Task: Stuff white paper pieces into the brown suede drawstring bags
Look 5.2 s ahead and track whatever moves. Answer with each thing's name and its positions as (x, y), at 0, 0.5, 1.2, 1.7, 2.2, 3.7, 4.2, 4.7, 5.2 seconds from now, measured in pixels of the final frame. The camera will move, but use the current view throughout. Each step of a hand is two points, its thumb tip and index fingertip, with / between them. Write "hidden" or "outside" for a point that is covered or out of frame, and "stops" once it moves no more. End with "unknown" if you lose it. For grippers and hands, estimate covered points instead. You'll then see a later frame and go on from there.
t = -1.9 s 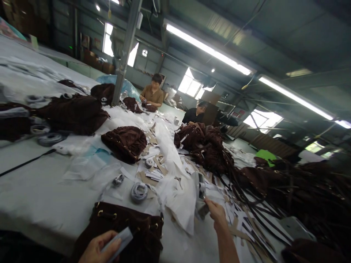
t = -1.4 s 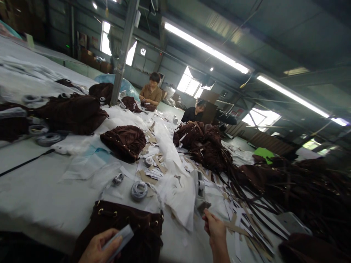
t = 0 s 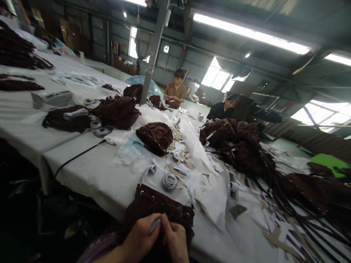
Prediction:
folded white paper piece: (155, 225) (158, 219) (161, 221) (160, 218) (160, 220) hidden hidden hidden (159, 220)
left hand: (159, 225)/(164, 217) (162, 216)/(164, 214) (163, 214)/(163, 215) (155, 218)/(157, 211) (152, 227)/(155, 232) unknown
right hand: (164, 213)/(162, 234) (166, 217)/(164, 233) (158, 226)/(153, 232) (159, 218)/(155, 225) (155, 219)/(155, 228) (242, 201)/(240, 205) (247, 208)/(246, 210) (244, 223)/(242, 230) (158, 222)/(156, 234)

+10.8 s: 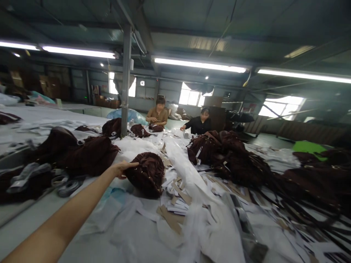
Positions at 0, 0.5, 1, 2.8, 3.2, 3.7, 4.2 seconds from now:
fringed brown suede drawstring bag: (146, 174) (165, 131) outside outside outside outside outside
left hand: (136, 161)/(134, 164) (165, 112)/(162, 105) outside/(211, 249) outside (174, 253)/outside outside unknown

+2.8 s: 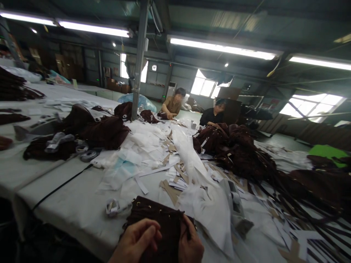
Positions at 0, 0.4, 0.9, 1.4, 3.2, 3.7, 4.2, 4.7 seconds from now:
fringed brown suede drawstring bag: (154, 228) (158, 229) (158, 232) (156, 232) (157, 235) stops
thin white paper piece: hidden hidden hidden hidden hidden hidden (141, 191) (149, 249)
left hand: (156, 228)/(159, 232) (172, 212)/(175, 222) (170, 220)/(170, 220) unknown
right hand: (183, 222)/(182, 215) (177, 236)/(175, 231) (199, 237)/(199, 233) (177, 223)/(178, 214) unknown

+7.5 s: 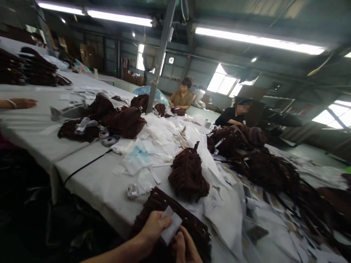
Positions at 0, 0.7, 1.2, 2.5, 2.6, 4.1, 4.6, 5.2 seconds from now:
thin white paper piece: (171, 224) (168, 224) (169, 225) (170, 230) (170, 232) stops
left hand: (175, 215)/(172, 224) (174, 217)/(169, 218) (172, 215)/(170, 221) (172, 236)/(178, 233) (172, 235)/(177, 228) (174, 227)/(171, 235) stops
right hand: (179, 231)/(176, 226) (174, 215)/(169, 224) (173, 216)/(174, 231) (177, 218)/(177, 231) (176, 218)/(175, 232) unknown

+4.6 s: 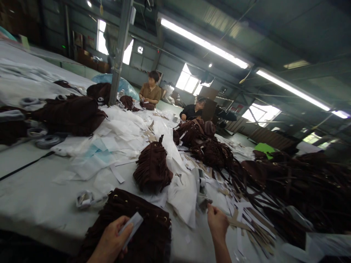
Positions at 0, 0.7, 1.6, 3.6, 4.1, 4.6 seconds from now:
right hand: (208, 204)/(206, 211) (154, 221)/(154, 231) (137, 220)/(135, 240) (209, 190)/(205, 197) unknown

